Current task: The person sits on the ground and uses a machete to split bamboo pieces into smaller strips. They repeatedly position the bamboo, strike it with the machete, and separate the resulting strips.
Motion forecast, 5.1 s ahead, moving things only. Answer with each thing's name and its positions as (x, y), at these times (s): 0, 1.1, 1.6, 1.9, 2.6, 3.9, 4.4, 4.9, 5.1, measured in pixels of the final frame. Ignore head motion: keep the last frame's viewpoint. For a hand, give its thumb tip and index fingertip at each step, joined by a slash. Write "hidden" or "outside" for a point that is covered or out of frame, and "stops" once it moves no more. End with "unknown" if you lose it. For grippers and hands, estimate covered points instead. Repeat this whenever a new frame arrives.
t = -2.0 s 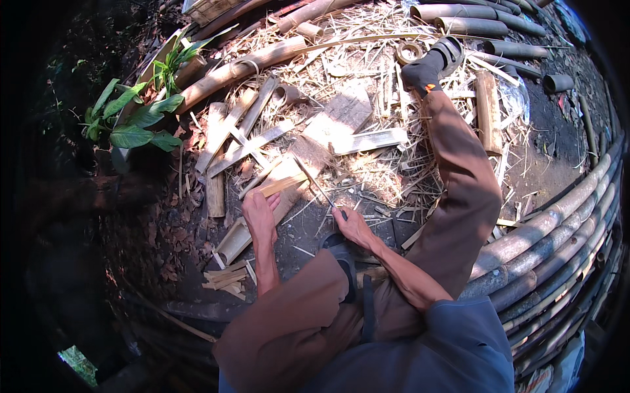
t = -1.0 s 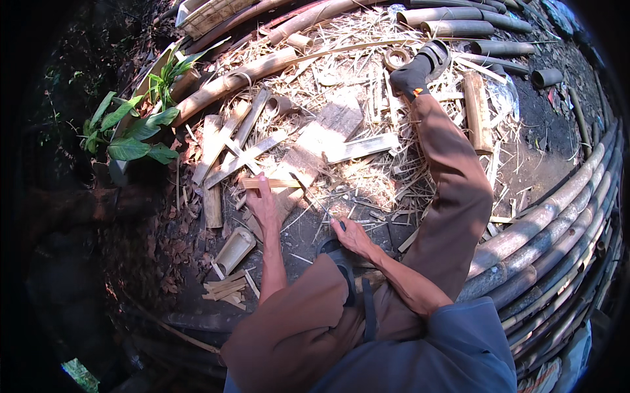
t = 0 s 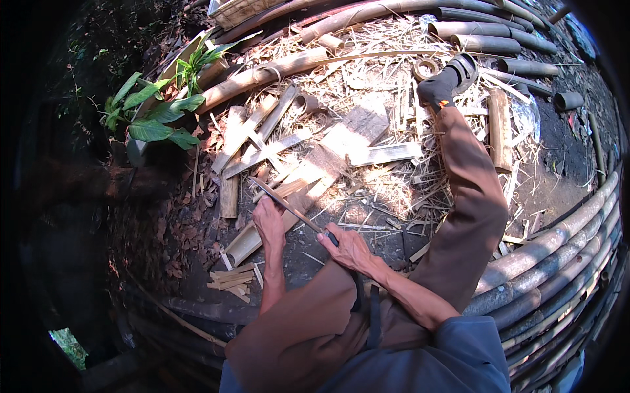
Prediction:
machete with dark handle: (292, 210) (303, 201) (313, 201) (323, 203) (312, 201) (344, 194) (344, 189) (365, 176) (362, 178)
thin flat bamboo strip: (282, 193) (289, 183) (284, 182) (285, 185) (285, 184) (249, 218) hidden hidden hidden
left hand: (265, 196)/(275, 198) (272, 181)/(275, 190) (268, 181)/(279, 186) (270, 184)/(281, 190) (267, 185)/(277, 191) (254, 237)/(254, 229) (271, 275)/(252, 276) (266, 198)/(263, 188) (261, 190)/(263, 185)
right hand: (325, 232)/(335, 231) (331, 222)/(337, 227) (339, 224)/(343, 232) (337, 224)/(343, 229) (334, 226)/(342, 229) (360, 215)/(366, 216) (360, 208)/(369, 214) (376, 208)/(378, 221) (373, 210)/(376, 222)

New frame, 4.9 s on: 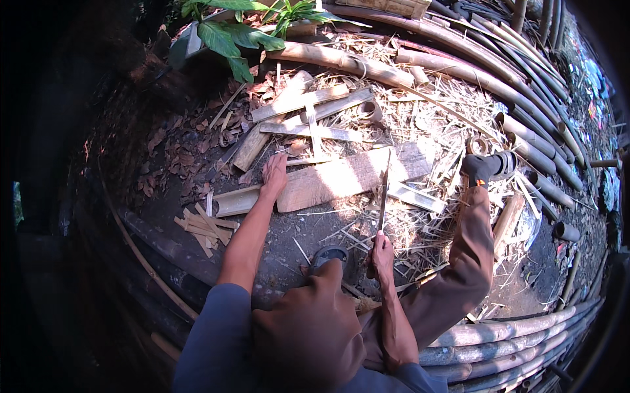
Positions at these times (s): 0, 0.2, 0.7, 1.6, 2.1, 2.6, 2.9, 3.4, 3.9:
machete with dark handle: (383, 201) (380, 201) (327, 208) (353, 206) (329, 209) (360, 197) (383, 200) (388, 169) (376, 170)
narrow bamboo slat: (307, 161) (302, 160) (331, 191) (333, 170) (332, 193) (343, 178) (307, 157) (344, 152) (364, 171)
left hand: (281, 170)/(283, 159) (281, 161)/(284, 157) (301, 185)/(301, 188) (322, 162)/(312, 152) (311, 197)/(316, 199) (314, 196)/(317, 195) (310, 155)/(312, 147) (341, 156)/(354, 157) (359, 168)/(364, 183)
right hand: (379, 233)/(372, 244) (376, 233)/(371, 244) (337, 241)/(345, 242) (358, 231)/(356, 241) (344, 238)/(352, 240) (360, 224)/(370, 222) (374, 230)/(367, 239) (379, 214)/(391, 189) (384, 191)/(369, 209)

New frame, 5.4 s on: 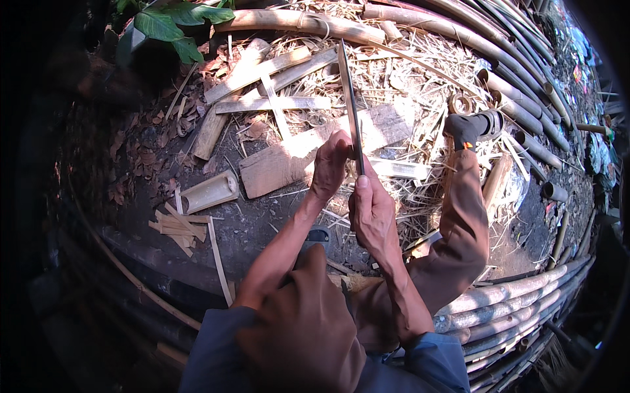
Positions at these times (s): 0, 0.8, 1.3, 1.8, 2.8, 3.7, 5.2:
machete with dark handle: (354, 133) (344, 129) (330, 131) (323, 152) (321, 158) (324, 157) (289, 153)
narrow bamboo slat: (346, 152) (317, 161) (310, 164) (330, 155) (346, 159) (365, 159) (328, 149)
left hand: (345, 141)/(353, 152) (294, 166)/(297, 162) (289, 167)/(295, 165) (291, 149)/(301, 151) (302, 143)/(301, 157) (328, 144)/(321, 155) (292, 127)/(292, 143)
right hand: (362, 175)/(360, 153) (357, 165)/(360, 144) (343, 169)/(346, 156) (327, 178)/(336, 168) (321, 195)/(325, 191) (326, 196)/(331, 191) (312, 201)/(318, 194)

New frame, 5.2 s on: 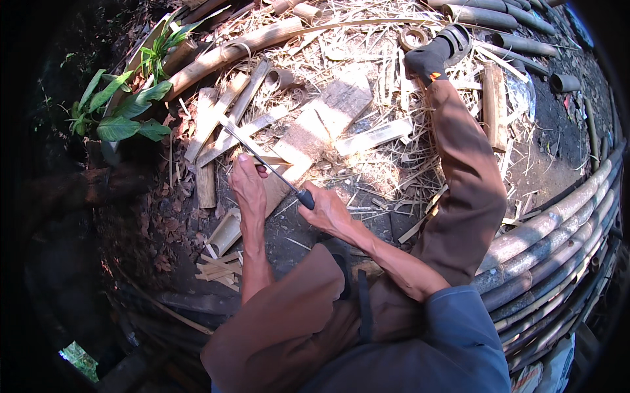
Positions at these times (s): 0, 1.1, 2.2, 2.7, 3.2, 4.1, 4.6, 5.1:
machete with dark handle: (271, 169) (318, 171) (355, 172) (345, 176) (341, 172) (299, 180) (330, 166) (295, 182)
narrow bamboo slat: (268, 161) (284, 163) (306, 195) stops
thin pale bamboo strip: hidden (336, 120) (304, 128) (309, 183) (266, 162) (276, 167) (283, 161) (278, 162)
left hand: (246, 151)/(261, 162) (242, 159)/(258, 167) (310, 116)/(304, 112) (307, 171)/(310, 160) (246, 162)/(251, 158) (252, 169)/(267, 171) (253, 161)/(270, 162) (263, 173)/(257, 164)
right hand: (311, 202)/(315, 193) (329, 203)/(333, 192) (366, 208)/(377, 196) (340, 198)/(350, 218) (347, 208)/(362, 178) (329, 200)/(342, 200) (339, 194)/(350, 197) (324, 202)/(337, 199)

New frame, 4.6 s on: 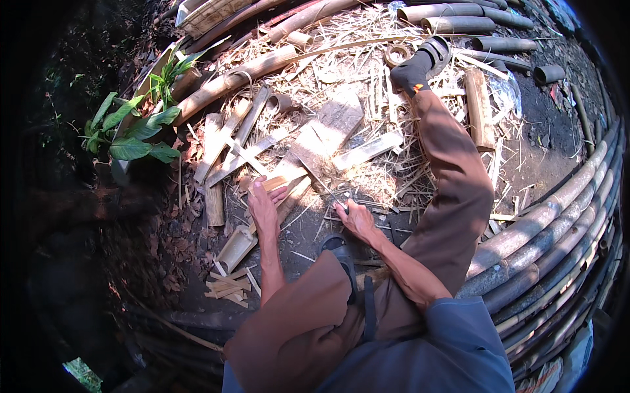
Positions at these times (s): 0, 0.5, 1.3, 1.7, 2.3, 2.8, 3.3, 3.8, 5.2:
machete with dark handle: (323, 185) (292, 201) (317, 174) (324, 153) (346, 157) (307, 187) (318, 182) (312, 187) (316, 195)
thin pale bamboo strip: (279, 181) (275, 183) (272, 165) (326, 202) (267, 192) (279, 182) (285, 181) (281, 184) (279, 218)
left hand: (252, 183)/(268, 183) (262, 194)/(256, 187) (277, 165)/(278, 160) (319, 224)/(314, 212) (254, 200)/(261, 196) (258, 186)/(269, 183) (260, 186)/(274, 185) (261, 189)/(274, 186) (250, 225)/(263, 217)
right hand: (334, 209)/(345, 212) (320, 217)/(332, 214) (332, 197)/(339, 205) (332, 183)/(334, 195) (337, 191)/(344, 184) (329, 218)/(333, 208) (334, 213)/(339, 205) (332, 218)/(336, 213) (318, 217)/(317, 188)

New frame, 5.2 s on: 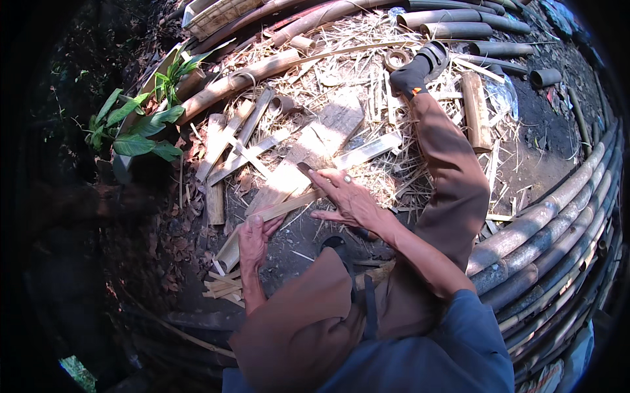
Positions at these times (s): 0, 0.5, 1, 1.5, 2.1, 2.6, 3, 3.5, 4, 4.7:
machete with dark handle: (320, 185) (320, 185) (320, 185) (342, 185) (338, 189) (318, 184) (312, 197) (329, 176) (345, 128) (339, 95)
narrow bamboo slat: (276, 196) (276, 196) (276, 196) (276, 196) (267, 181) (280, 187) (275, 190) (267, 159) (263, 207) (269, 184)
thin pale bamboo strip: (285, 207) (331, 217) (298, 217) hidden hidden hidden hidden hidden hidden hidden
left hand: (257, 213)/(270, 207) (320, 214)/(322, 226) (293, 236)/(295, 245) (261, 224)/(246, 219) (244, 202)/(250, 205) (265, 192)/(273, 198) (265, 190)/(272, 197) (286, 171)/(286, 167) (279, 217)/(278, 200) (265, 176)/(265, 170)
right hand: (324, 207)/(324, 179) (344, 203)/(344, 196) (337, 214)/(323, 192) (365, 215)/(369, 184) (350, 213)/(360, 207) (331, 207)/(341, 207) (336, 214)/(346, 215) (344, 204)/(353, 201) (361, 159)/(368, 159) (303, 126)/(305, 122)

